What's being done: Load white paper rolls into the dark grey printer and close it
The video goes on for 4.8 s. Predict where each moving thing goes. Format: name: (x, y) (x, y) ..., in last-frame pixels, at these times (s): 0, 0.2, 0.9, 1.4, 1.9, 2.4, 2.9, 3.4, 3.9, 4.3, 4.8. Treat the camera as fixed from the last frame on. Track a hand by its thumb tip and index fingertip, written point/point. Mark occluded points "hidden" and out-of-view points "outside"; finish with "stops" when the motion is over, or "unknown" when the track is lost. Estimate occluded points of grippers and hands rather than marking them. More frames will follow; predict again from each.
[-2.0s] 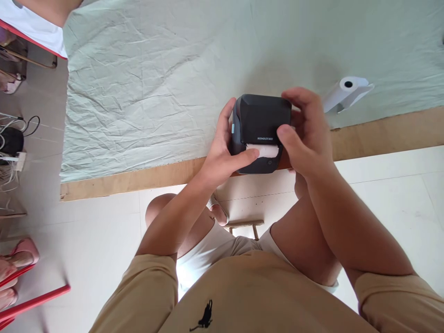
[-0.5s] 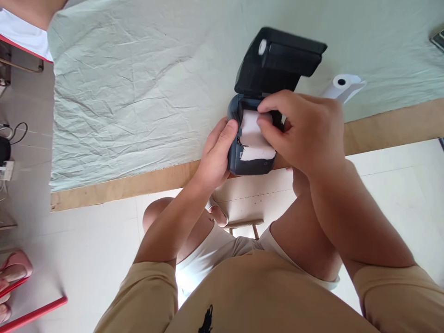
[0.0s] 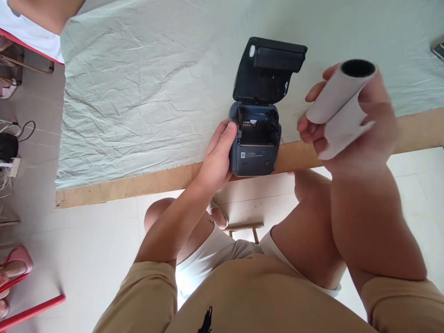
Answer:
dark grey portable printer: (255, 132) (255, 133) (255, 133) (256, 133) (255, 134) (256, 133) (257, 133) (257, 141) (256, 135) stops
thin white paper roll with wide core: (340, 95) (315, 116) (294, 114) stops
thick white paper roll with narrow core: (337, 98) (337, 98) (337, 98) (319, 108) (275, 121) (260, 134) (262, 139) (260, 139) (259, 139) (258, 138) (262, 136)
left hand: (227, 112)/(245, 124) (226, 110)/(245, 125) (229, 115)/(244, 127) (227, 117)/(244, 125) (247, 121)/(246, 123) (254, 139)/(244, 117) (255, 148)/(237, 108) (247, 132)/(246, 122) (224, 111)/(247, 126) (217, 110)/(247, 125) (237, 117)/(250, 132)
right hand: (309, 108)/(309, 99) (284, 118)/(300, 118) (313, 110)/(344, 68) (305, 126)/(310, 99) (259, 130)/(260, 117) (262, 149)/(261, 154) (294, 120)/(310, 68) (265, 142)/(291, 160) (264, 148)/(284, 149) (301, 129)/(315, 128) (270, 144)/(259, 131)

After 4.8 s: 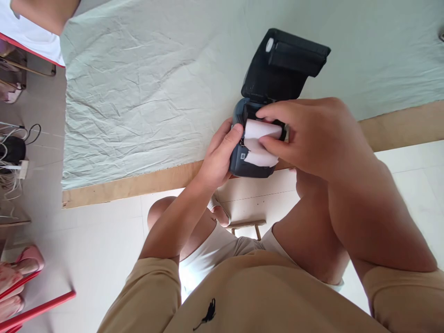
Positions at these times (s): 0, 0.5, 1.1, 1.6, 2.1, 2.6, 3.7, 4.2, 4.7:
thin white paper roll with wide core: (294, 109) (294, 109) (293, 118) (269, 121) (278, 110) (260, 126) hidden hidden hidden
thick white paper roll with narrow core: (262, 132) (386, 79) (345, 88) stops
left hand: (236, 113)/(250, 128) (233, 114)/(248, 124) (235, 113)/(245, 129) (237, 114)/(247, 127) (242, 116)/(249, 127) (241, 113)/(250, 125) (255, 135)/(247, 121) (231, 114)/(248, 128) (225, 112)/(239, 133)
right hand: (271, 141)/(259, 128) (266, 113)/(273, 36) (275, 129)/(286, 96) (271, 134)/(271, 109) (272, 121)/(270, 106) (268, 127)/(257, 133) (268, 140)/(272, 99) (267, 142)/(272, 101) (259, 157)/(271, 105)

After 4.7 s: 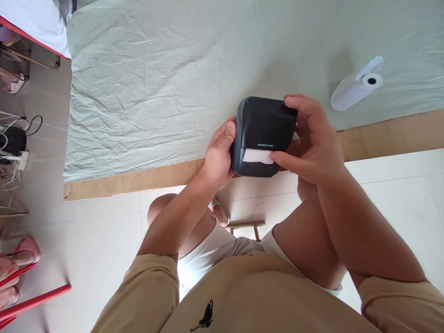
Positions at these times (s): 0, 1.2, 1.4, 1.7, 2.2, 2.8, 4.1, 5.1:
thin white paper roll with wide core: hidden (359, 79) (334, 99) (311, 103) stops
thick white paper roll with narrow core: (354, 91) (354, 91) (354, 91) (354, 91) (354, 91) (354, 91) (348, 104) (271, 122)
left hand: (231, 110)/(245, 131) (237, 106)/(252, 128) (238, 108)/(252, 126) (239, 109)/(248, 128) (239, 108)/(252, 126) (238, 107)/(253, 126) (238, 106)/(252, 128) (250, 106)/(253, 128)
right hand: (263, 157)/(278, 104) (330, 91)/(337, 79) (297, 105)/(316, 102) (288, 121)/(305, 96) (286, 140)/(297, 121) (371, 112)/(378, 69) (323, 127)/(345, 84) (274, 120)/(266, 110)

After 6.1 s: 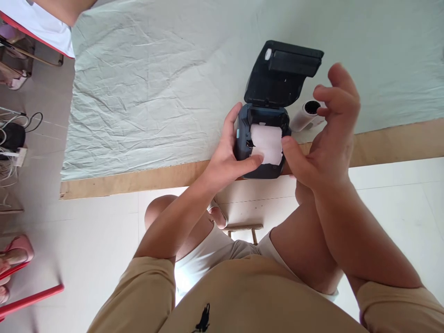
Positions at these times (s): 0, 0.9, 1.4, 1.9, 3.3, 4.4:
thin white paper roll with wide core: (307, 115) (307, 115) (307, 115) (307, 115) (307, 115) (301, 128)
thick white paper roll with narrow core: (266, 142) hidden hidden hidden (376, 99) (353, 101)
left hand: (270, 153)/(241, 103) (268, 145)/(250, 114) (255, 122)/(259, 120) (235, 118)/(246, 137) (239, 116)/(256, 131) (239, 115)/(254, 133)
right hand: (284, 144)/(302, 99) (281, 145)/(295, 112) (273, 146)/(286, 108) (264, 164)/(292, 110) (330, 106)/(357, 92) (294, 139)/(289, 121)

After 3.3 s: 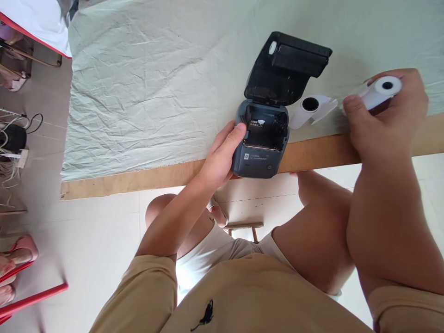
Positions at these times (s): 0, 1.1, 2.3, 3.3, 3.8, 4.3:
thin white paper roll with wide core: (305, 111) (299, 125) (259, 135) hidden hidden hidden
thick white paper roll with narrow core: (375, 94) (353, 96) stops
left hand: (236, 114)/(254, 129) (236, 113)/(252, 132) (251, 126)/(252, 119) (267, 153)/(251, 109) (261, 131)/(252, 121) (235, 112)/(250, 122)
right hand: (330, 102)/(356, 88) (292, 137)/(287, 118) (258, 151)/(252, 149) (270, 140)/(274, 105) (262, 142)/(272, 105) (269, 148)/(276, 111)

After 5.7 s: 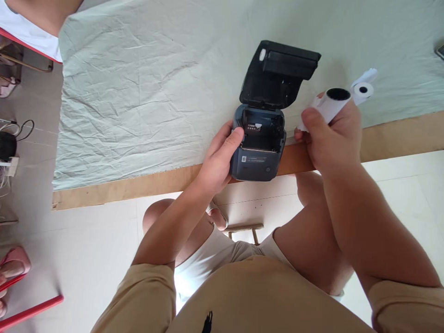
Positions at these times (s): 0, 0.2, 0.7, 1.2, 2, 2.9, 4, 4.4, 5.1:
thin white paper roll with wide core: (326, 108) (316, 114) (300, 116) stops
thick white paper roll with narrow core: (360, 93) (360, 93) (361, 92) (351, 99) (329, 111) hidden hidden hidden hidden
left hand: (243, 119)/(252, 125) (241, 118)/(252, 124) (241, 123)/(251, 125) (243, 118)/(251, 126) (241, 121)/(251, 124) (243, 119)/(251, 126) (260, 148)/(239, 109) (257, 132)/(252, 130) (228, 112)/(244, 131)
right hand: (301, 108)/(308, 107) (286, 122)/(296, 110) (336, 109)/(360, 74) (326, 106)/(342, 77) (310, 128)/(317, 89) (285, 128)/(292, 66) (323, 128)/(312, 134) (263, 148)/(296, 155) (261, 152)/(295, 143)

